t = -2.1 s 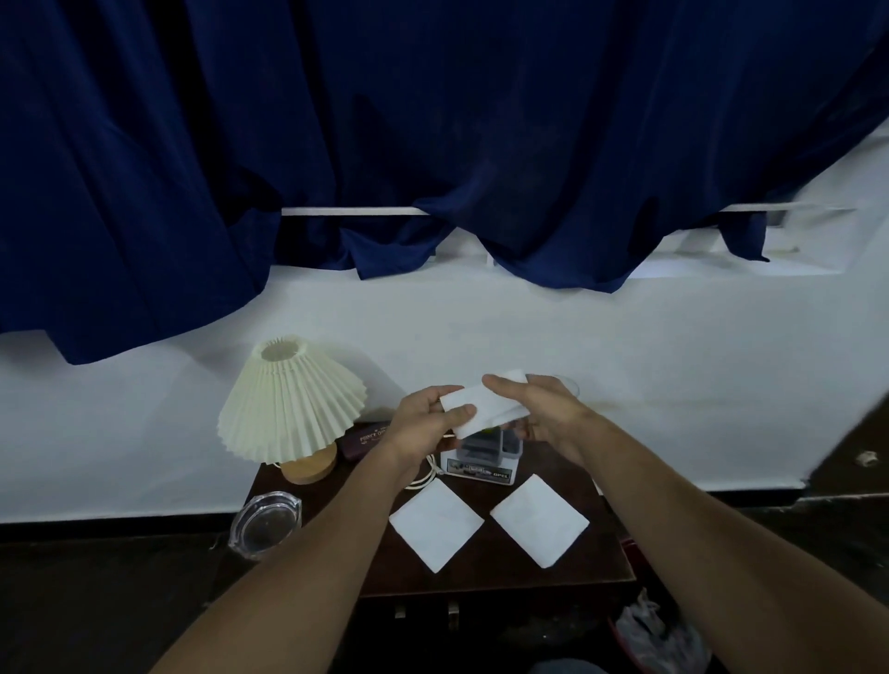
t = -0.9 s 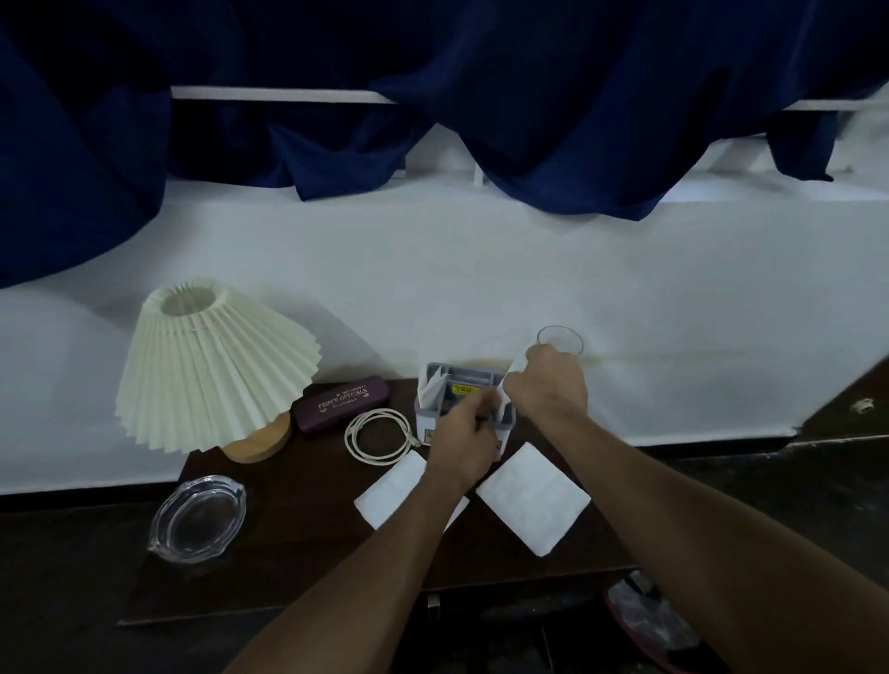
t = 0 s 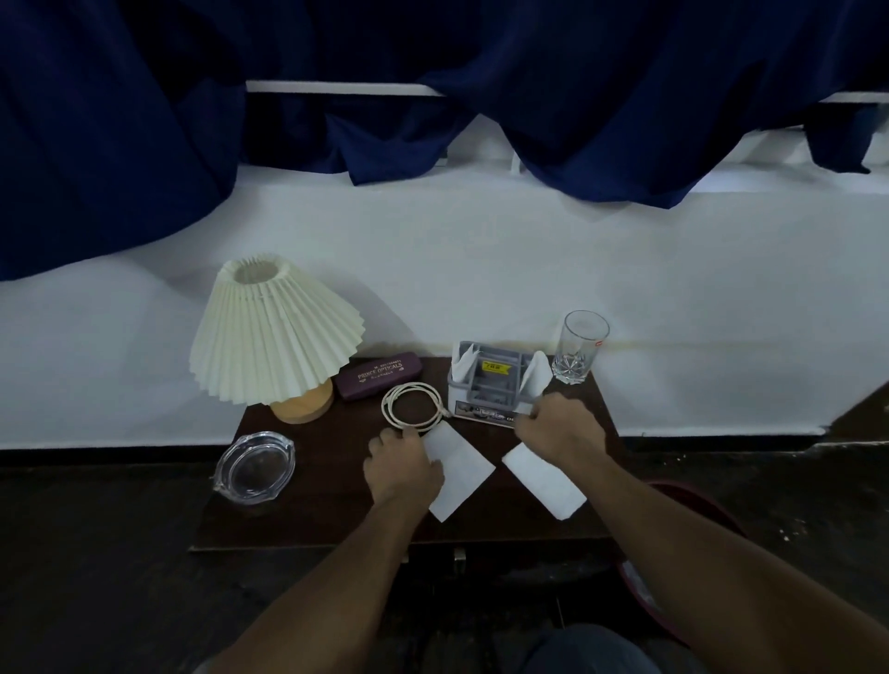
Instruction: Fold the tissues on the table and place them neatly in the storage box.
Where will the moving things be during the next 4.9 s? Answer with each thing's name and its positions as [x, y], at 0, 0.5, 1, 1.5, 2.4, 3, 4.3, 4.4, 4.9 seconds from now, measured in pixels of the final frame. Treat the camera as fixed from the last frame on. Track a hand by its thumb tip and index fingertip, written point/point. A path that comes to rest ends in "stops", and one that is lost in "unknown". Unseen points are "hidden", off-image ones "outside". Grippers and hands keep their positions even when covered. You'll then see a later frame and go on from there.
white tissue: [453, 470] [460, 468] [479, 403] [467, 380] [515, 356] [493, 368] [500, 377] stops
left hand: [437, 459]/[409, 436] [453, 460]/[454, 451] [465, 402]/[463, 403] [460, 335]/[478, 366] [463, 402]/[466, 403] [467, 397]/[472, 398] [472, 417]/[475, 418] [476, 423]/[479, 423] [486, 443]/[491, 443]
right hand: [524, 421]/[535, 430] [459, 467]/[464, 423] [493, 400]/[484, 392] [492, 402]/[479, 369] [533, 356]/[528, 353] [501, 354]/[490, 342] [572, 359]/[577, 380] [572, 413]/[579, 422] [547, 478]/[582, 454]

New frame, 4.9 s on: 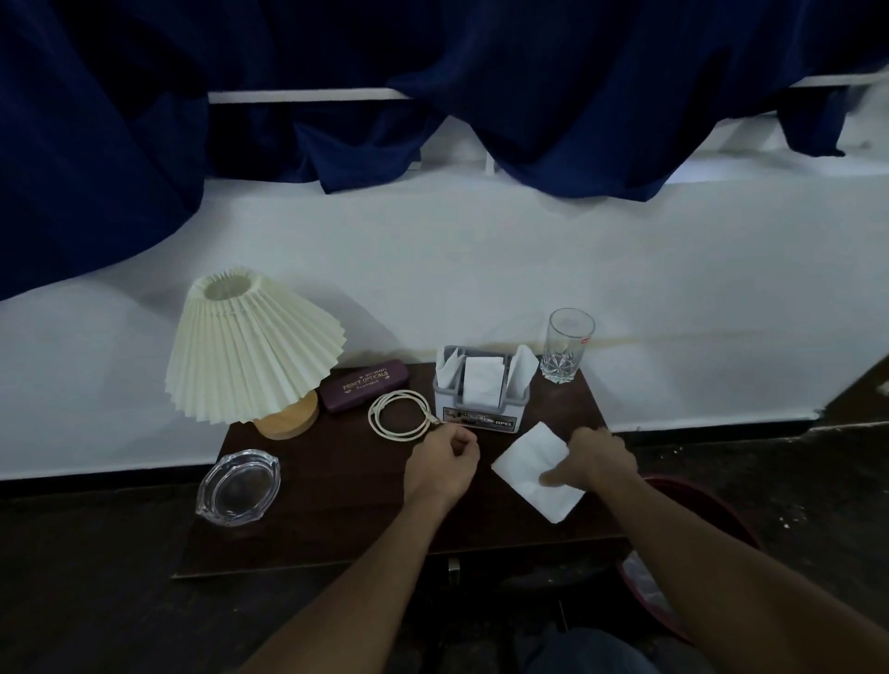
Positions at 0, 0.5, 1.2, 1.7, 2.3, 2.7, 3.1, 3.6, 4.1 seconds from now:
white tissue: [539, 472] [527, 464] [465, 390] [449, 385] [479, 349] [515, 301] [491, 340] [483, 352] [479, 359]
left hand: [475, 448]/[479, 448] [486, 436]/[475, 431] [447, 381]/[453, 373] [401, 334]/[467, 352] [455, 338]/[470, 338] [472, 362]/[476, 329] [472, 386]/[486, 364] [476, 387]/[478, 349] [468, 384]/[455, 338]
right hand: [539, 481]/[574, 454] [540, 451]/[531, 443] [485, 376]/[482, 368] [455, 417]/[448, 386] [492, 353]/[498, 349] [532, 298]/[528, 291] [511, 324]/[496, 316] [489, 343]/[484, 346] [497, 348]/[487, 353]

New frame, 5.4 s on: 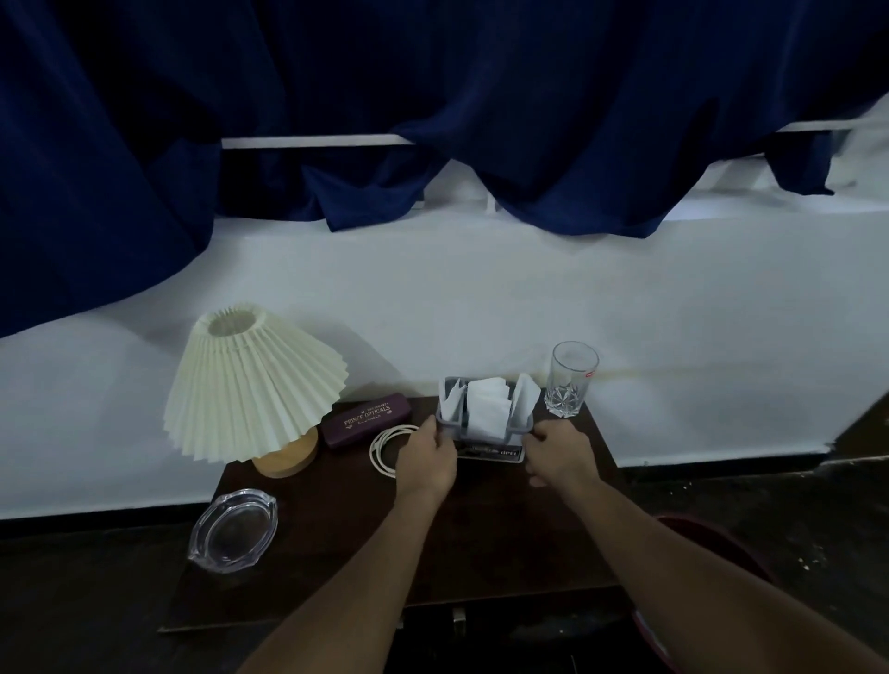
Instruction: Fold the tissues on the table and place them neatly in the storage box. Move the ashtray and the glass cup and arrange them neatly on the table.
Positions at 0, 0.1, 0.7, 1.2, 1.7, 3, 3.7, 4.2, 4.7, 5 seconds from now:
gray storage box: [485, 428] [483, 423] [476, 402] stops
clear glass ashtray: [233, 529] [233, 529] [233, 529] [233, 529] [238, 527] [411, 480] [545, 450] [546, 447] [547, 440] [551, 428]
clear glass cup: [569, 379] [569, 379] [569, 379] [569, 379] [569, 379] [569, 379] [569, 379] [569, 379] [575, 372] [592, 359]
left hand: [442, 433]/[448, 424] [440, 429]/[436, 414] [439, 413]/[433, 397] [364, 473]/[365, 460] [189, 520]/[181, 508] [372, 478]/[359, 486] [523, 441]/[510, 452] [553, 447]/[522, 444] [570, 458]/[529, 444] [576, 444]/[536, 436]
right hand: [531, 438]/[524, 449] [527, 429]/[521, 442] [512, 399]/[512, 412] [457, 469]/[460, 484] [300, 517]/[294, 539] [430, 485]/[436, 499] [577, 450]/[577, 463] [561, 384]/[622, 357] [553, 372]/[589, 354] [571, 357]/[607, 339]

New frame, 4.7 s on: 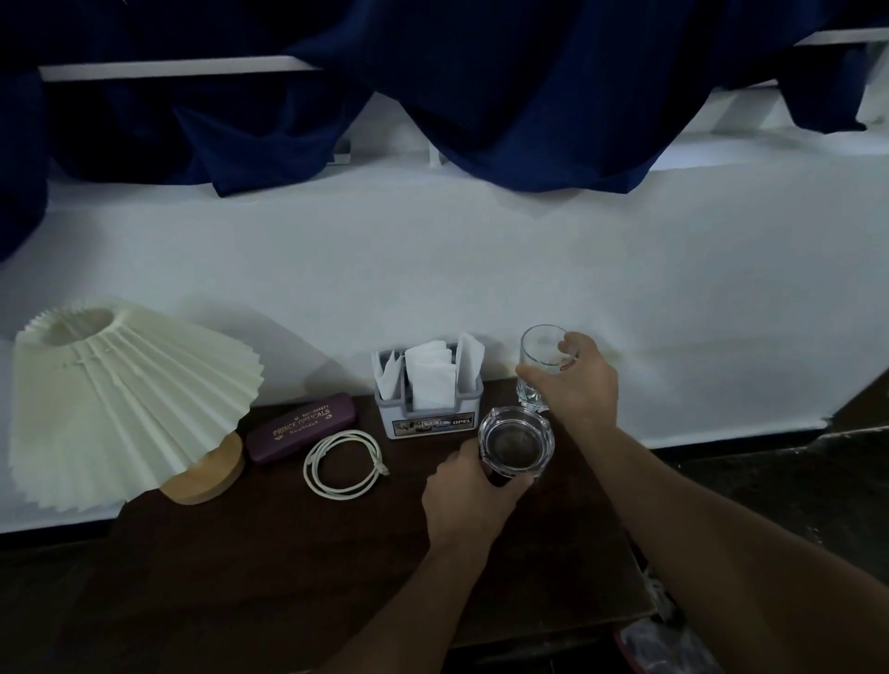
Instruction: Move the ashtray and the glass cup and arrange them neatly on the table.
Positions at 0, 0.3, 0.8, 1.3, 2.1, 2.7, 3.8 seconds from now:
clear glass ashtray: [515, 442] [521, 427] [521, 413] [522, 413] [534, 412] stops
clear glass cup: [543, 366] [560, 351] [534, 371] [530, 381] stops
left hand: [537, 471]/[491, 451] [546, 452]/[501, 440] [541, 435]/[498, 429] [543, 441]/[501, 433] [377, 393]/[376, 380] [359, 410]/[353, 386] [296, 458]/[295, 405]
right hand: [519, 364]/[563, 340] [539, 348]/[583, 323] [511, 372]/[550, 344] [504, 390]/[546, 354] [464, 377]/[455, 404] [468, 411]/[474, 421] [354, 512]/[349, 494]

